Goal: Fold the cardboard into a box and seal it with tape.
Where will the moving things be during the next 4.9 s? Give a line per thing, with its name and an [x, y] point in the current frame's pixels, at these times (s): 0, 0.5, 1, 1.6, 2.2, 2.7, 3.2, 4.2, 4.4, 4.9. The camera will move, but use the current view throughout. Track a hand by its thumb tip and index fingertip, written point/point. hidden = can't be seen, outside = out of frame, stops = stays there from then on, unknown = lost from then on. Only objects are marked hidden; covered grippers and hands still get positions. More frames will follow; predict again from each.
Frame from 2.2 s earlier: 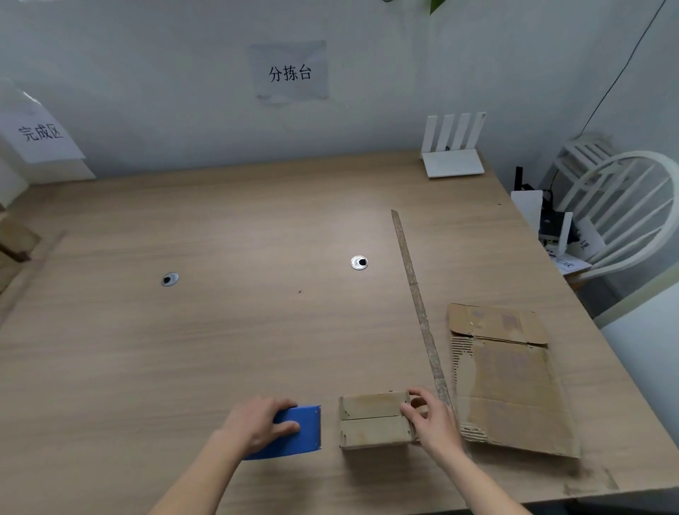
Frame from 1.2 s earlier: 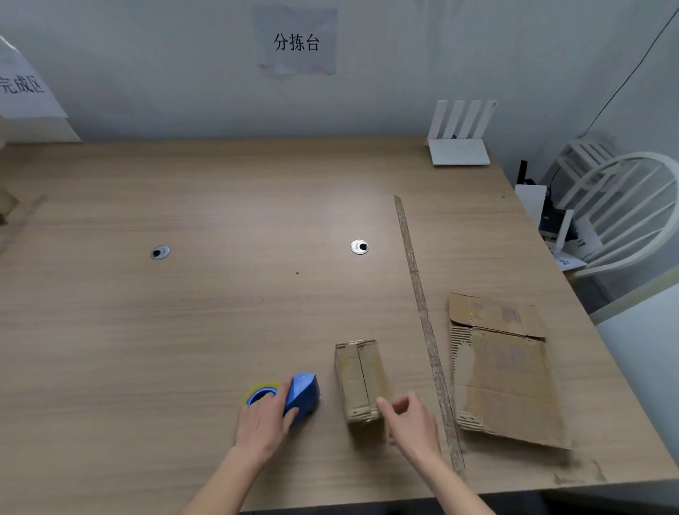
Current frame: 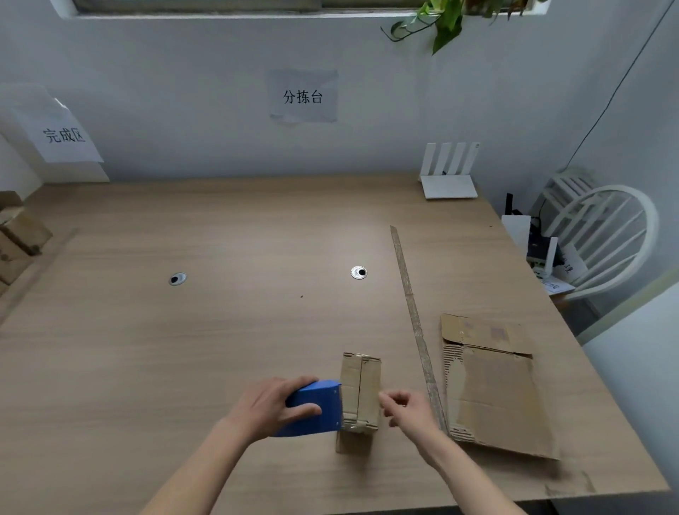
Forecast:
blue tape dispenser: [306, 410] [295, 413] [305, 410] [307, 409] [310, 401] [284, 403] [284, 403] [306, 370] [303, 352] [304, 368]
small cardboard box: [360, 395] [360, 395] [360, 395] [361, 384] [356, 381] [370, 376] stops
left hand: [317, 405]/[316, 377] [311, 403]/[306, 387] [320, 402]/[309, 390] [324, 402]/[309, 393] [318, 398]/[314, 379] [353, 399]/[349, 360] [369, 404]/[366, 377] [312, 377]/[315, 350] [311, 361]/[313, 332] [318, 362]/[320, 331]
right hand: [379, 398]/[376, 403] [400, 426]/[399, 430] [386, 413]/[406, 399] [351, 401]/[383, 378] [334, 414]/[384, 375] [410, 381]/[392, 342] [382, 394]/[381, 365] [357, 360]/[354, 343] [334, 344]/[326, 335] [360, 356]/[358, 361]

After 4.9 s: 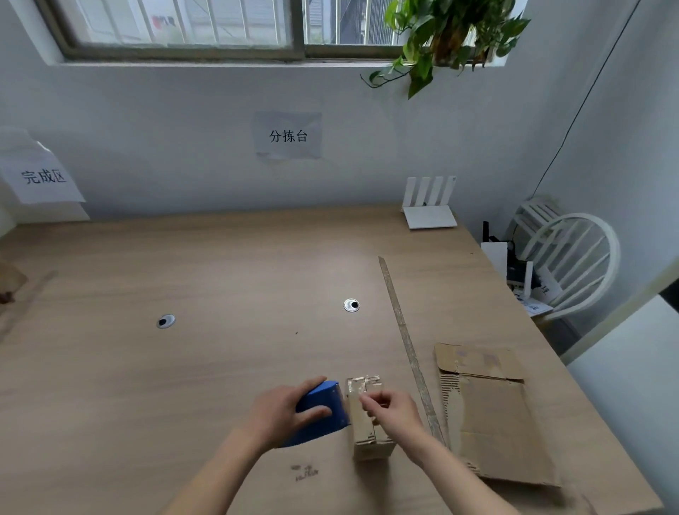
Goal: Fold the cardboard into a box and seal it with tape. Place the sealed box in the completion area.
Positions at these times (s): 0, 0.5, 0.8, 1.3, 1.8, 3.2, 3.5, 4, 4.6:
blue tape dispenser: [312, 414] [317, 444] [322, 447] [324, 447] [321, 448] [296, 435] stops
small cardboard box: [370, 418] [370, 418] [370, 418] [362, 404] [362, 406] [363, 410] [364, 408] [402, 275] [237, 267]
left hand: [326, 407]/[323, 374] [341, 427]/[334, 408] [343, 427]/[335, 411] [344, 427]/[337, 406] [343, 428]/[328, 418] [359, 446]/[357, 410] [362, 434]/[335, 384] [368, 292]/[376, 300] [275, 294]/[188, 240]
right hand: [365, 397]/[363, 401] [407, 438]/[406, 444] [391, 439]/[392, 441] [357, 436]/[374, 411] [358, 432]/[374, 412] [366, 447]/[374, 425] [380, 418]/[385, 401] [390, 286]/[404, 284] [269, 280]/[272, 192]

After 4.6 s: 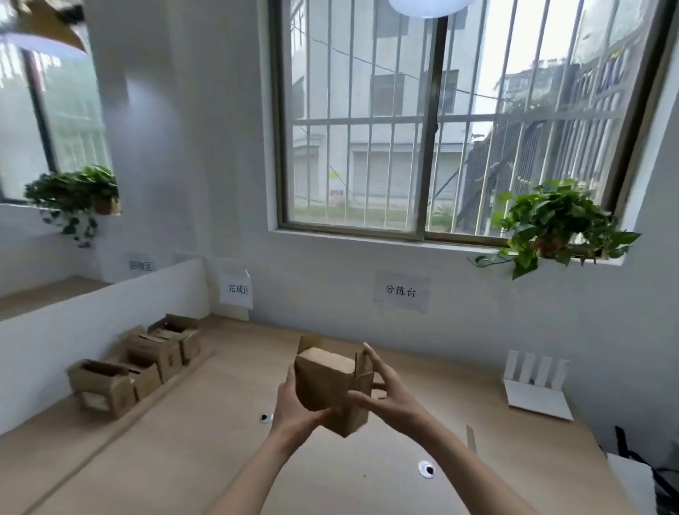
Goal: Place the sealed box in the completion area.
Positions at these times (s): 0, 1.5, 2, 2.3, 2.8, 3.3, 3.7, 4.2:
small cardboard box: [332, 385] [31, 401] [51, 398] [54, 396] [1, 375] outside hidden hidden
left hand: [348, 411]/[311, 361] outside [41, 412]/[44, 397] [47, 409]/[50, 396] [40, 375]/[53, 356] [56, 360]/[91, 327] [88, 487]/[155, 410] outside
right hand: [346, 400]/[363, 346] [40, 418]/[47, 398] [67, 419]/[72, 397] [66, 416]/[75, 392] [61, 381]/[86, 359] [72, 374]/[119, 346] outside outside

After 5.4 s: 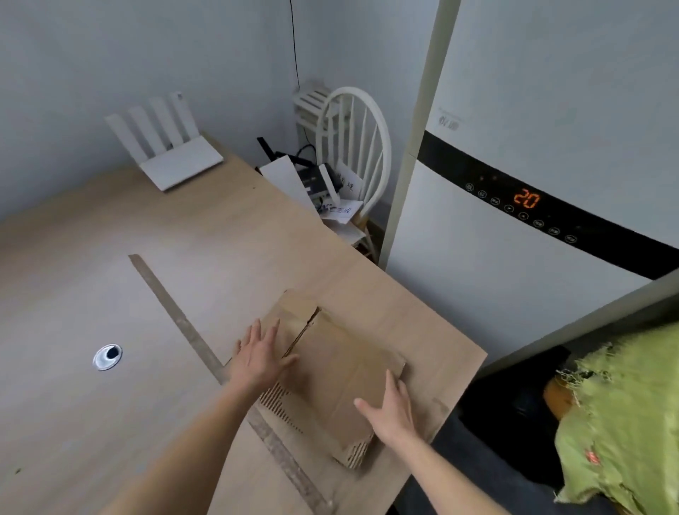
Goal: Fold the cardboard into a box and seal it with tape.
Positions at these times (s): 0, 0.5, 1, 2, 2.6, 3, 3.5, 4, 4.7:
larger brown cardboard box: [324, 377] [316, 366] [222, 444] outside outside outside outside outside outside
left hand: [300, 352]/[275, 315] [295, 359]/[243, 329] [192, 502]/[94, 421] outside outside outside outside outside outside
right hand: [358, 398]/[393, 369] [337, 352]/[367, 311] [258, 408]/[279, 334] outside outside outside outside outside outside

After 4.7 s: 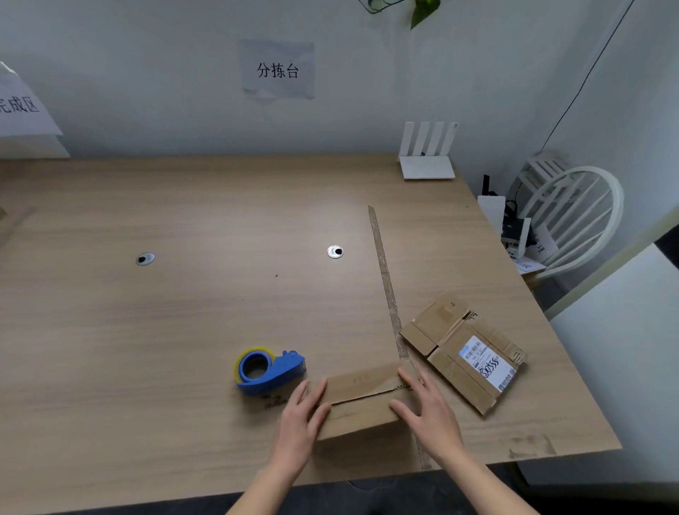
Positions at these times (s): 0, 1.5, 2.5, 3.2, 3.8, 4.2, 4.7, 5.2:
blue tape dispenser: [267, 372] [355, 388] [350, 389] [364, 387] [313, 390] [252, 408] [237, 403] [219, 408]
larger brown cardboard box: [361, 404] [385, 403] [387, 399] [387, 399] [373, 390] [357, 394] [343, 394] [343, 394]
left hand: [328, 404]/[324, 377] [384, 370]/[360, 377] [383, 373]/[360, 364] [392, 373]/[364, 367] [342, 375]/[316, 369] [283, 389]/[266, 382] [264, 389]/[259, 378] [241, 395]/[239, 388]
right hand: [389, 401]/[399, 367] [402, 375]/[390, 367] [388, 381]/[387, 381] [413, 390]/[413, 389] [397, 377]/[406, 374] [392, 378]/[404, 372] [384, 381]/[397, 374] [384, 382]/[399, 373]

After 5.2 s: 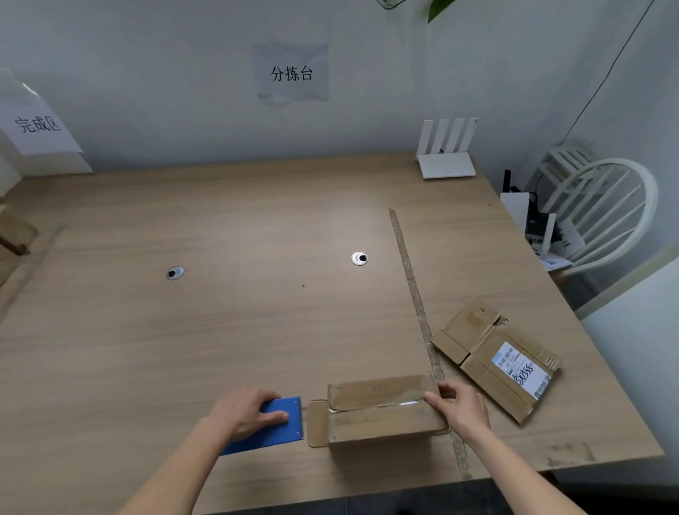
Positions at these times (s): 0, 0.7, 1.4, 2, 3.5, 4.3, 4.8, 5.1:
blue tape dispenser: [264, 426] [285, 416] [292, 408] [326, 395] [349, 402] [329, 435] [336, 439] [338, 437]
larger brown cardboard box: [384, 410] [384, 410] [376, 376] stops
left hand: [286, 414]/[281, 404] [303, 402]/[293, 392] [297, 401]/[295, 380] [330, 393]/[333, 361] [363, 395]/[363, 369] [350, 419]/[344, 404] [356, 424]/[348, 412] [356, 422]/[350, 410]
right hand: [423, 395]/[436, 384] [426, 394]/[438, 385] [391, 407]/[412, 408] [364, 367]/[357, 360] [405, 385]/[396, 383] [437, 407]/[437, 401] [423, 427]/[419, 418] [402, 392]/[418, 374]

